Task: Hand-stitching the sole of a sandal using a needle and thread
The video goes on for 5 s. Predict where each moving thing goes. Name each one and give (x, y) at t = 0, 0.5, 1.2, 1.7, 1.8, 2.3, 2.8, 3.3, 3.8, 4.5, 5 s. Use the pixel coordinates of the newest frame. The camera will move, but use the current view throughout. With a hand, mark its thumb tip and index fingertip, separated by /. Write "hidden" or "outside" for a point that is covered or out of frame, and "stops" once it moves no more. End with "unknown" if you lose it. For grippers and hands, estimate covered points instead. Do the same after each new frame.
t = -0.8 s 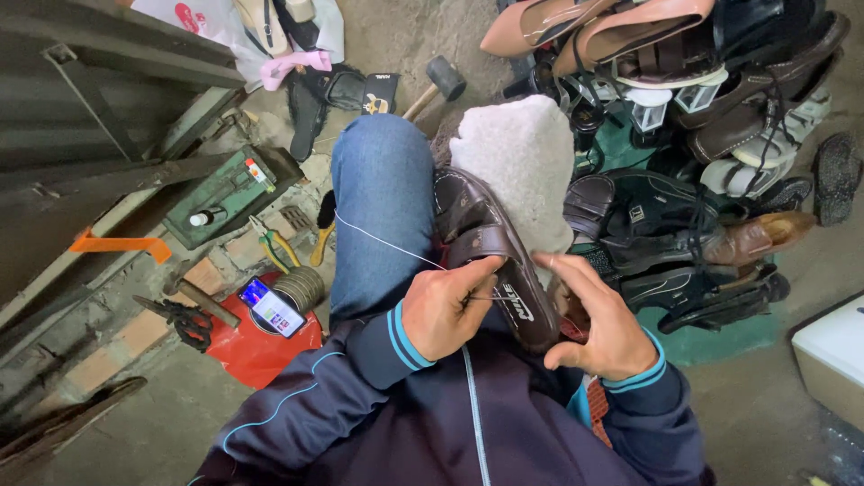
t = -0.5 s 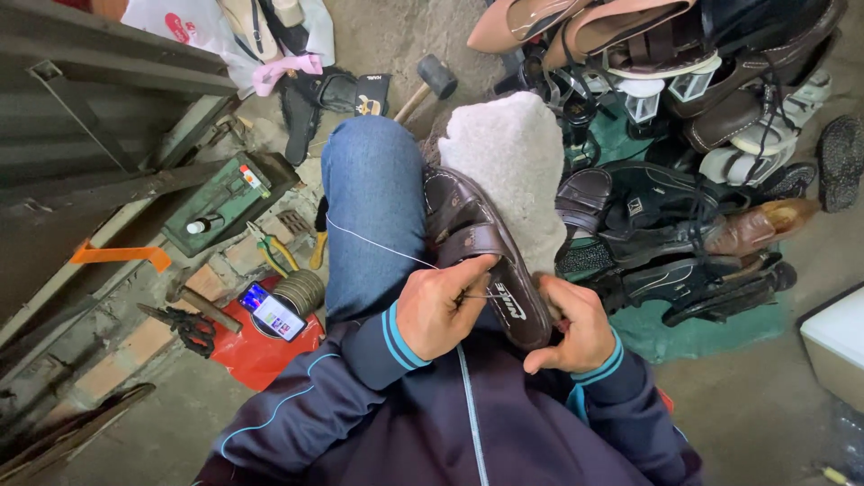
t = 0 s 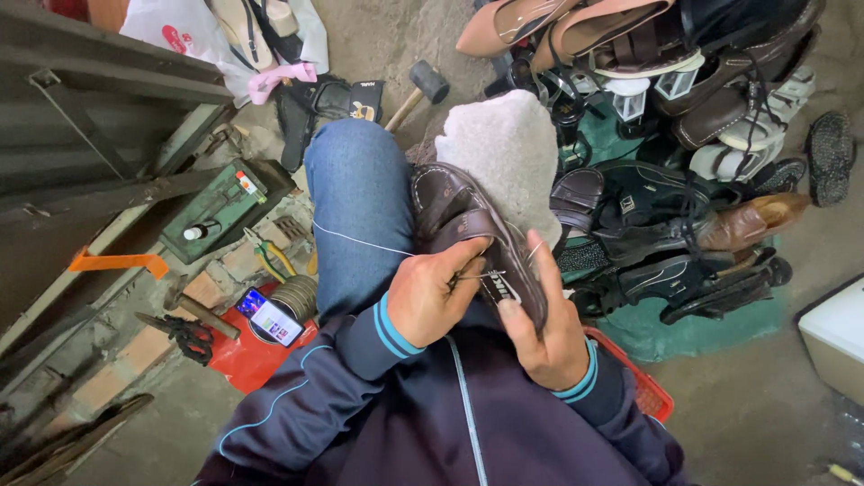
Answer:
brown Nike slide sandal: (478, 246) (493, 240) (509, 235) (514, 229) (512, 229) (510, 230) (506, 230) (482, 226) (483, 217) (447, 215) (425, 222)
stitching awl needle: (475, 277) hidden hidden hidden hidden hidden hidden (445, 212) (458, 205) (418, 196) hidden
white thread: (378, 246) (437, 201) (470, 207) (436, 213) (437, 214) (432, 214) (448, 215) (513, 221) (522, 218) (489, 204) (445, 187)
left hand: (476, 267)/(485, 246) (410, 266)/(423, 217) (458, 239)/(486, 207) (468, 254)/(485, 231) (469, 247)/(487, 225) (470, 246)/(488, 221) (455, 242)/(472, 221) (421, 217)/(443, 202) (442, 216)/(457, 197) (418, 203)/(419, 190) (408, 199)/(422, 163)
right hand: (510, 301)/(538, 228) (551, 281)/(533, 235) (559, 275)/(539, 268) (573, 265)/(541, 288) (569, 267)/(539, 274) (563, 267)/(541, 265) (535, 277)/(534, 227) (493, 288)/(500, 207) (495, 283)/(504, 200) (425, 320)/(470, 199) (469, 193)/(476, 171)

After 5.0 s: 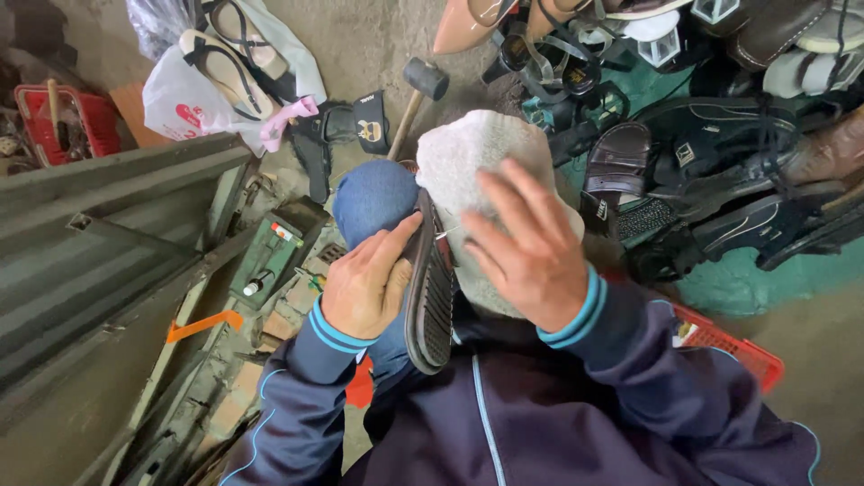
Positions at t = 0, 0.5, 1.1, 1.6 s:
brown Nike slide sandal: (428, 281) (426, 283) (430, 291) (423, 298)
white thread: (443, 235) (438, 238) (442, 249) (454, 285)
left hand: (407, 258)/(413, 216) (409, 264)/(412, 225) (396, 318)/(357, 274) (386, 298)/(376, 289)
right hand: (467, 239)/(468, 217) (454, 242)/(437, 230) (459, 250)/(445, 224) (486, 325)/(490, 322)

